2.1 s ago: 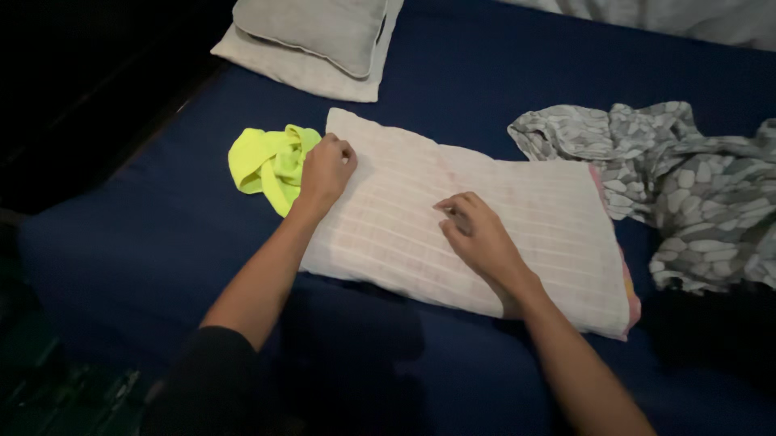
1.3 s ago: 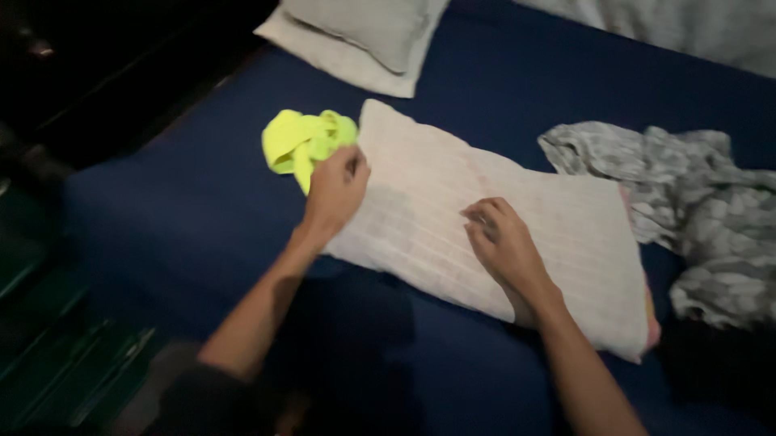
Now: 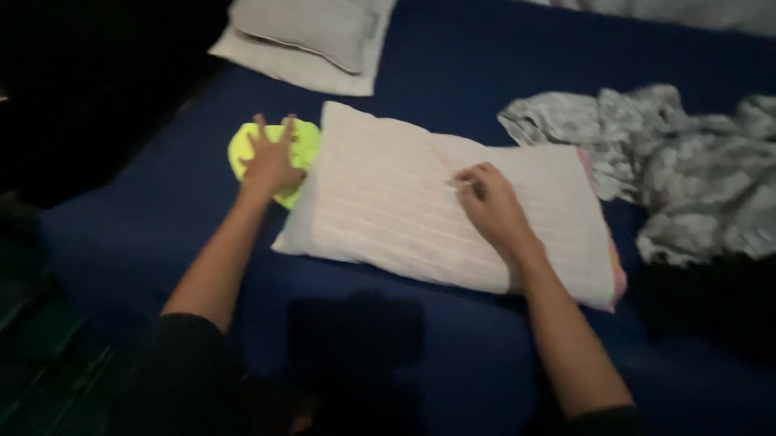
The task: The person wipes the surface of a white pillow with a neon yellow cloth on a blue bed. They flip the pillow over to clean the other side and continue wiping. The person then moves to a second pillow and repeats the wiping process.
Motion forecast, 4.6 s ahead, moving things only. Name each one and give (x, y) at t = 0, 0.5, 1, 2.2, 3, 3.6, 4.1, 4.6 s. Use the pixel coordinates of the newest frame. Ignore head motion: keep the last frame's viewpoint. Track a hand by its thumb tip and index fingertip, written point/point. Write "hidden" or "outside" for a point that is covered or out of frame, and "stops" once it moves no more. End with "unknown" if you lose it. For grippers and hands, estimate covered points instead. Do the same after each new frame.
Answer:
white striped pillow: (449, 208) (449, 208) (449, 208) (449, 208) (449, 208) (449, 208) (449, 208) (390, 195)
neon yellow cloth: (275, 154) (349, 109) (470, 171) (367, 154) (478, 153) (468, 156) (513, 173) (521, 163)
left hand: (301, 181)/(292, 128) (334, 120)/(324, 100) (358, 133)/(362, 111) (353, 155)/(349, 137) (368, 162)/(368, 141) (361, 166)/(361, 145) (425, 175)/(437, 144) (435, 192)/(448, 175)
right hand: (461, 193)/(456, 184) (410, 188)/(434, 129) (471, 183)/(499, 148) (375, 173)/(380, 136) (491, 164)/(506, 153) (476, 176)/(486, 156) (522, 174)/(567, 184) (481, 190)/(526, 174)

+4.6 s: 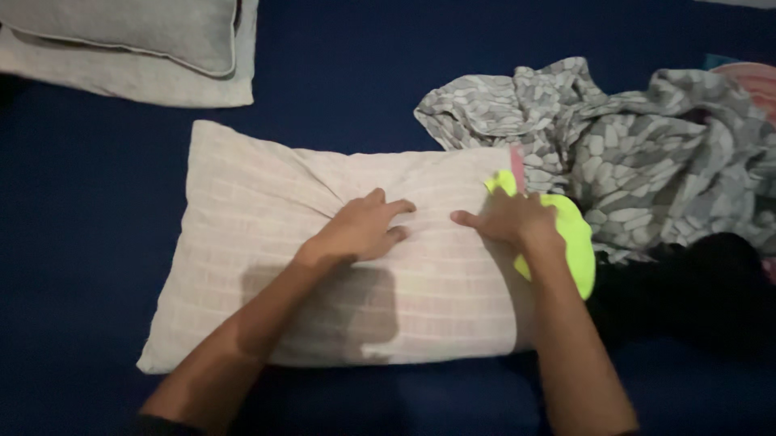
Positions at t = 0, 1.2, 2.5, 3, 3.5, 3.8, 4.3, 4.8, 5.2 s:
neon yellow cloth: (558, 236) (584, 266) stops
left hand: (405, 235)/(414, 209) (391, 221)/(392, 213) (408, 277)/(409, 254) (447, 294)/(443, 277) (447, 296)/(447, 278) (448, 297)/(446, 278) (448, 300)/(448, 278) (419, 234)/(418, 224) (326, 225)/(349, 218)
right hand: (453, 219)/(495, 189) (517, 246)/(513, 236) (535, 224)/(545, 214) (529, 223)/(535, 193) (460, 199)/(457, 185) (454, 202)/(454, 195) (465, 176)/(467, 173) (427, 191)/(431, 188) (429, 194)/(432, 193)

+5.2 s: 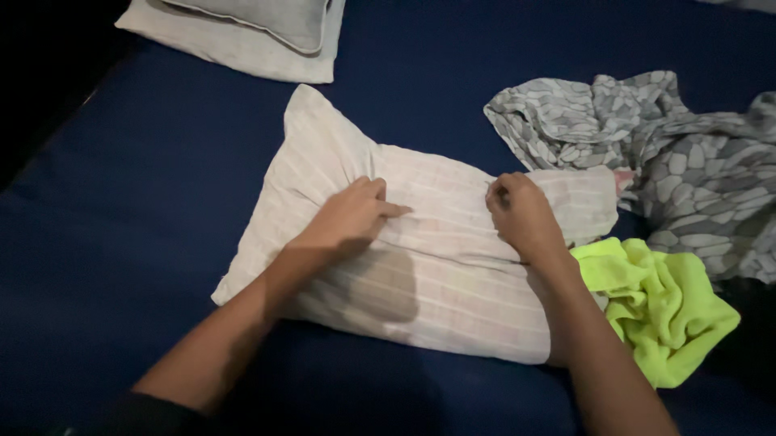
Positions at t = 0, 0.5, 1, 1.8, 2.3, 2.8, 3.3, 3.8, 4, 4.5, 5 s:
white striped pillow: (424, 242) (411, 243) (409, 243) (426, 284) (426, 284) (426, 284) (453, 253) (442, 231) (448, 225) (443, 227) (434, 224)
left hand: (383, 215)/(406, 210) (376, 222)/(415, 214) (377, 222)/(415, 214) (308, 236)/(319, 223) outside (222, 246)/(212, 217) (345, 152)/(309, 119) (313, 119)/(317, 105) (316, 116)/(308, 106) (327, 123)/(312, 128) (329, 188)/(300, 166)
right hand: (491, 195)/(494, 195) (421, 168)/(420, 171) (416, 167)/(416, 176) (358, 196)/(357, 205) outside (335, 243)/(318, 234) (464, 264)/(466, 262) (569, 182)/(580, 172) (609, 160)/(613, 160) (593, 181)/(593, 201) (566, 223)/(589, 218)

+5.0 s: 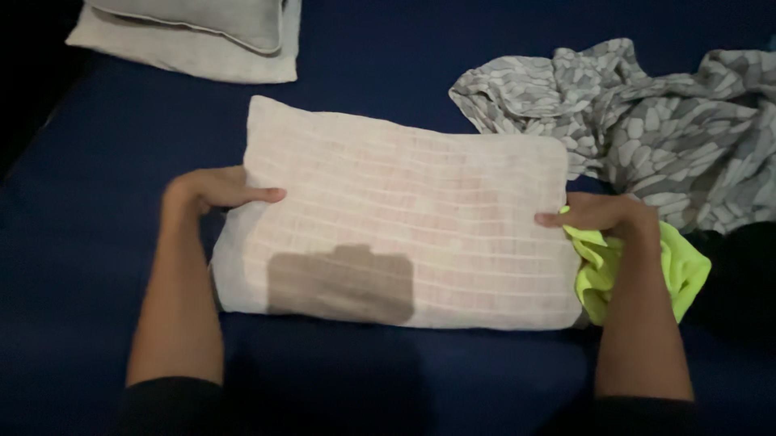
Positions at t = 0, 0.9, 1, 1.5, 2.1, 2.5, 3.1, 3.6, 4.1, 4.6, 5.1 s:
white striped pillow: (400, 224) (417, 203) (425, 181) (417, 206) (416, 224) (423, 216) (399, 218) stops
neon yellow cloth: (630, 266) (627, 261) (623, 262) (625, 271) (596, 266) (602, 258) (611, 273) (489, 173) (488, 183) (462, 173) (494, 129)
left hand: (289, 197)/(263, 177) (282, 165)/(279, 134) (273, 136)/(254, 111) (283, 170)/(265, 134) (307, 173)/(279, 149) (299, 158)/(247, 155) (453, 229)/(458, 179) (444, 221)/(438, 186) (434, 218)/(436, 177) (425, 199)/(421, 145) (368, 179)/(352, 139)
right hand: (540, 209)/(566, 201) (570, 195)/(588, 182) (584, 176)/(601, 165) (579, 213)/(604, 207) (548, 175)/(582, 171) (574, 157)/(583, 149) (588, 238)/(610, 215) (465, 215)/(464, 184) (570, 153)/(579, 157) (429, 226)/(459, 123) (484, 160)/(517, 129)

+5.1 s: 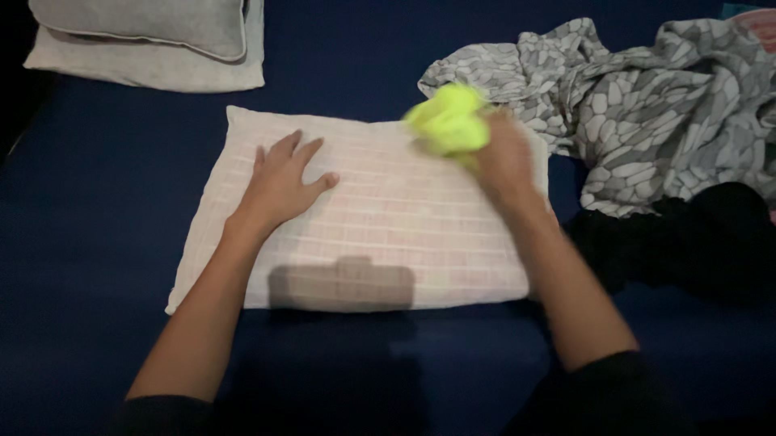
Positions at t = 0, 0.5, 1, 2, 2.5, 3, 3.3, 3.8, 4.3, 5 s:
neon yellow cloth: (451, 121) (420, 169) (549, 110) (433, 176) (527, 128) (550, 123) (433, 175) (412, 165) (442, 160) (479, 190)
left hand: (337, 178)/(319, 141) (317, 163)/(298, 134) (321, 168)/(300, 138) (322, 168)/(300, 137) (322, 168)/(299, 137) (322, 165)/(299, 132) (355, 183)/(349, 145) (358, 182)/(351, 149) stops
right hand: (447, 152)/(475, 121) (387, 215)/(403, 173) (544, 114)/(565, 92) (424, 179)/(415, 163) (505, 121)/(516, 102) (544, 116)/(557, 96) (446, 160)/(460, 128) (431, 186)/(421, 151) (446, 166)/(464, 126) (494, 237)/(505, 196)

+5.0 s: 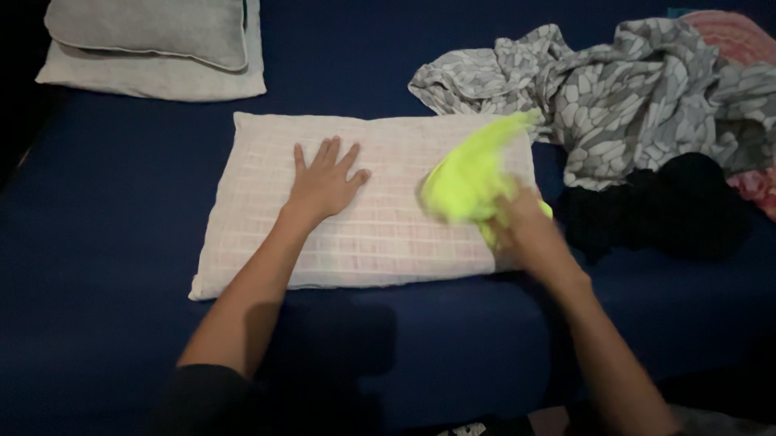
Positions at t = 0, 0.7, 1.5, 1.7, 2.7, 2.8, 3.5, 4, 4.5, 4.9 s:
white striped pillow: (370, 201) (370, 201) (370, 201) (370, 201) (370, 201) (370, 201) (385, 206) (395, 209) (380, 210) (382, 213)
neon yellow cloth: (477, 178) (418, 177) (370, 214) (276, 202) (265, 216) (261, 214) (224, 197) (265, 135) (223, 169) (232, 172)
left hand: (365, 174)/(355, 144) (421, 197)/(412, 131) (367, 243)/(380, 184) (274, 221)/(270, 172) (264, 249)/(283, 195) (267, 241)/(272, 188) (256, 215)/(203, 170) (267, 173)/(234, 122) (233, 208)/(199, 165) (245, 183)/(209, 139)
right hand: (493, 220)/(500, 182) (453, 162)/(432, 169) (458, 190)/(466, 163) (458, 189)/(465, 165) (475, 171)/(487, 152) (490, 166)/(513, 156) (494, 169)/(526, 175) (505, 170)/(524, 166) (517, 158)/(531, 147) (511, 152)/(519, 166)

